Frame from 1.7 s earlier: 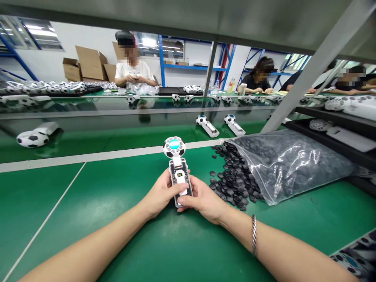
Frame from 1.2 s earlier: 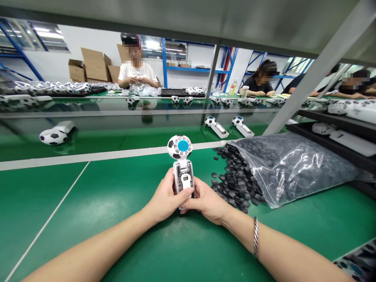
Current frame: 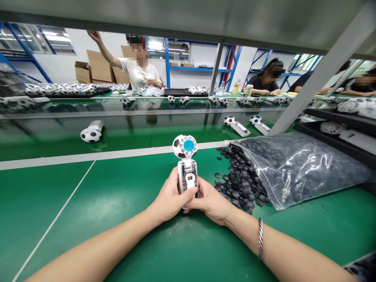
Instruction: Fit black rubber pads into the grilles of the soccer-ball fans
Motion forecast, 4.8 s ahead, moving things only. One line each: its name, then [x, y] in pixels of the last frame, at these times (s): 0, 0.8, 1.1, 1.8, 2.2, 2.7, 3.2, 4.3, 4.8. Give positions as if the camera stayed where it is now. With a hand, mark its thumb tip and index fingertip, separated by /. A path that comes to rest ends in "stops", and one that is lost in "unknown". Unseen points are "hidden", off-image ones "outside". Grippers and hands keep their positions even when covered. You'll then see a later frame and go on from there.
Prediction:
soccer-ball handheld fan: [187, 170] [183, 162] [171, 134] [174, 130] stops
soccer-ball handheld fan: [92, 132] [92, 132] [92, 132] [127, 126] [145, 141] [181, 179] [194, 177] [187, 180] [187, 180]
left hand: [195, 187]/[191, 170] [189, 167]/[187, 160] [173, 138]/[170, 134] [133, 128]/[127, 127] [126, 134]/[139, 141] [155, 153]/[170, 164] [188, 194]/[192, 176] [196, 226]/[195, 185] [196, 226]/[189, 175]
right hand: [182, 206]/[182, 184] [183, 196]/[184, 172] [181, 195]/[185, 173] unknown

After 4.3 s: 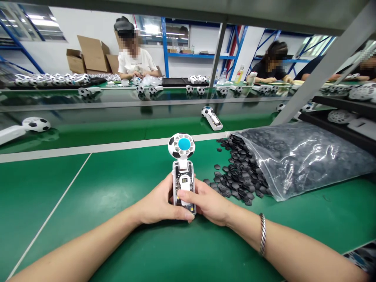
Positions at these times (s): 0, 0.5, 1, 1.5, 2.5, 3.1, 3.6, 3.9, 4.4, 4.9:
left hand: [193, 218]/[193, 177] [193, 218]/[187, 167] [197, 223]/[175, 158] [197, 220]/[178, 158] [197, 215]/[181, 173] [175, 180]/[180, 170] [175, 179]/[180, 168] [176, 179]/[181, 166] [176, 180]/[181, 171] [176, 181]/[183, 173]
right hand: [178, 194]/[173, 186] [178, 193]/[173, 185] [182, 184]/[176, 180] [183, 184]/[175, 179] [184, 182]/[177, 176] [177, 203]/[174, 183] [185, 186]/[179, 179] [186, 185]/[182, 175] [187, 183]/[184, 169] [189, 181]/[186, 168]

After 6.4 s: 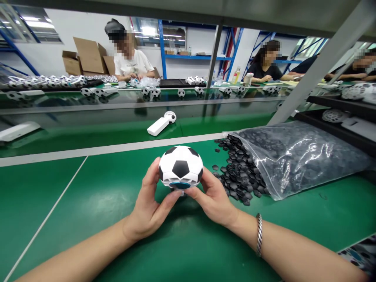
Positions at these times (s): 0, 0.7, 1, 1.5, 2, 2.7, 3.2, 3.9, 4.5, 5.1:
left hand: [175, 193]/[155, 162] [187, 196]/[184, 180] [185, 195]/[185, 178] [183, 196]/[184, 177] [183, 196]/[186, 177] stops
right hand: [185, 188]/[185, 170] [181, 191]/[183, 170] [179, 194]/[181, 170] [179, 196]/[181, 170] stops

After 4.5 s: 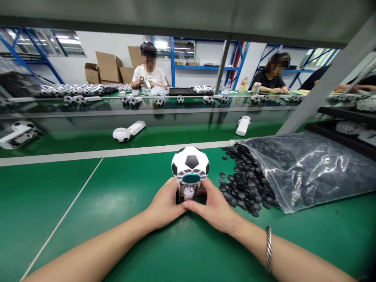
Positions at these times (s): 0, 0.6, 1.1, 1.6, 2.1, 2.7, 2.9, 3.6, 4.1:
soccer-ball handheld fan: [190, 173] [190, 173] [174, 156] [132, 127] [140, 129] [151, 131] stops
soccer-ball handheld fan with bare white grille: [129, 132] [129, 132] [129, 132] [129, 132] [129, 132] [186, 127] [188, 136] [171, 214] [181, 195]
left hand: [190, 202]/[194, 184] [190, 202]/[195, 184] [188, 184]/[184, 172] [136, 133]/[136, 135] unknown
right hand: [186, 203]/[188, 178] [186, 202]/[188, 178] [192, 196]/[195, 170] [228, 178]/[227, 164] [226, 187]/[222, 177] [224, 188]/[221, 180] [223, 188]/[220, 180] [216, 185]/[214, 179] [212, 190]/[213, 187]

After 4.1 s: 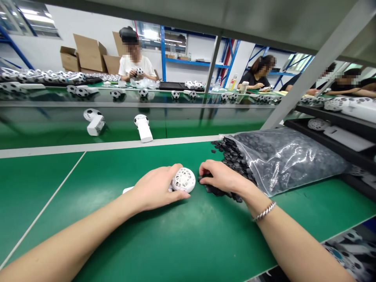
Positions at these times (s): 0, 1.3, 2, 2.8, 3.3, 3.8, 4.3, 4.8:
soccer-ball handheld fan with bare white grille: [170, 183] [164, 184] [162, 186] [162, 184] [163, 184] [164, 181] stops
black pentagonal rubber pad: [200, 179] [194, 166] [191, 170] [178, 190] stops
left hand: [189, 195]/[185, 174] [183, 192]/[176, 170] [180, 195]/[176, 175] [184, 194]/[178, 172] stops
right hand: [201, 181]/[202, 178] [196, 167]/[194, 167] [193, 171]/[191, 172] [180, 195]/[183, 192] [180, 194]/[184, 189] [180, 191]/[183, 188] [180, 192]/[186, 188] [179, 191]/[185, 177]

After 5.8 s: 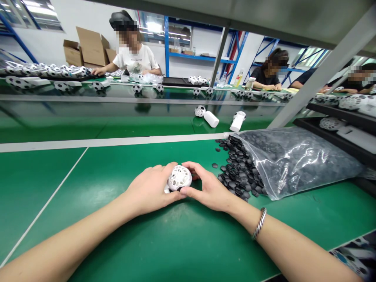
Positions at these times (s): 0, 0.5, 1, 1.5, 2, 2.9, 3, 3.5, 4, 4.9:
soccer-ball handheld fan with bare white grille: [171, 183] [171, 183] [170, 184] [171, 183] [171, 184] [171, 184] [172, 185] [164, 171] [165, 172] [170, 174]
black pentagonal rubber pad: [180, 189] [180, 189] [179, 189] [179, 189] [180, 189] [181, 190] [181, 190] [164, 181] [165, 181] hidden
black pentagonal rubber pad: hidden hidden hidden hidden hidden hidden hidden [214, 164] [211, 164] [189, 177]
left hand: [188, 191]/[180, 173] [187, 191]/[180, 175] [186, 191]/[180, 175] [186, 192]/[180, 177] [185, 191]/[180, 175] [182, 195]/[180, 175] [179, 194]/[181, 172] [157, 176]/[179, 163] [178, 194]/[181, 163] [183, 196]/[185, 166]
right hand: [182, 192]/[181, 166] [182, 192]/[181, 166] [182, 191]/[181, 167] [182, 191]/[180, 167] [182, 191]/[181, 168] [188, 180]/[187, 167] [196, 168]/[196, 162] [215, 166]/[216, 164] [213, 165]/[212, 164] [193, 177]/[189, 176]

